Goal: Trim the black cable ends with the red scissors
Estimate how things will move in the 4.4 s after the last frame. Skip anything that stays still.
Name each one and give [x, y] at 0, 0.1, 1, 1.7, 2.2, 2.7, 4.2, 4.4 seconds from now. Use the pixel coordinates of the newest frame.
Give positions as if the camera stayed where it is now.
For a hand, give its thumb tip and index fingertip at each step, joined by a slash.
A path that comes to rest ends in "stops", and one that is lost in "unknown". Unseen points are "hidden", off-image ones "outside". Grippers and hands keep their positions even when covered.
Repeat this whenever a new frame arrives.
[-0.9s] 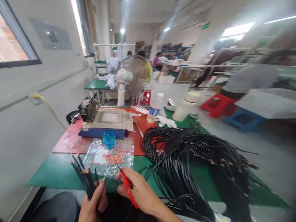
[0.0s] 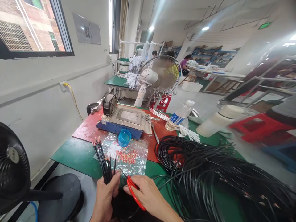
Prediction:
red-handled scissors: [132, 189] [132, 186] [130, 168] [132, 174] [131, 175] [131, 175] [130, 178] [132, 176]
left hand: [121, 171]/[120, 174] [120, 170]/[120, 174] [119, 173]/[120, 176] [119, 172]/[120, 178] [120, 173]/[122, 178] [120, 174]/[122, 182] [119, 174]/[120, 185] [120, 174]/[121, 185]
right hand: [126, 184]/[136, 193] [126, 185]/[135, 192] [122, 163]/[124, 174] [123, 170]/[125, 178] [122, 172]/[126, 180] [122, 172]/[124, 181] [124, 171]/[123, 183] [125, 169]/[125, 182]

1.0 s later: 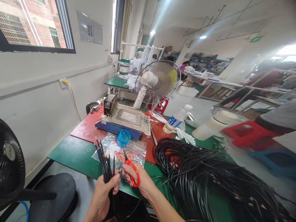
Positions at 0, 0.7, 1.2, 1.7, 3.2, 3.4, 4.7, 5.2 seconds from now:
red-handled scissors: [130, 168] [132, 174] [131, 175] [130, 176] [130, 178] [132, 176] [130, 176] [120, 193]
small bunch of black cables: [106, 169] [107, 170] [108, 171] [108, 171] [109, 170] [110, 170] [107, 173] [106, 176]
left hand: [119, 173]/[120, 176] [119, 172]/[119, 178] [120, 173]/[122, 178] [120, 174]/[121, 182] [119, 174]/[120, 185] [120, 174]/[121, 185] [120, 174]/[120, 178] [116, 173]/[116, 172]
right hand: [123, 163]/[123, 174] [123, 170]/[125, 178] [123, 172]/[126, 180] [122, 172]/[123, 182] [124, 171]/[122, 183] [125, 170]/[124, 182] [120, 172]/[123, 182] [122, 193]/[114, 185]

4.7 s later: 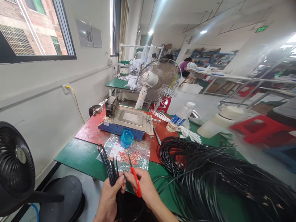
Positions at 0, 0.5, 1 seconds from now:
red-handled scissors: [134, 176] [125, 193] [133, 180]
left hand: [124, 175]/[125, 178] [121, 174]/[120, 173] [116, 167]/[117, 167]
right hand: [124, 172]/[128, 182] [127, 193]/[119, 185] [130, 176]/[125, 172]

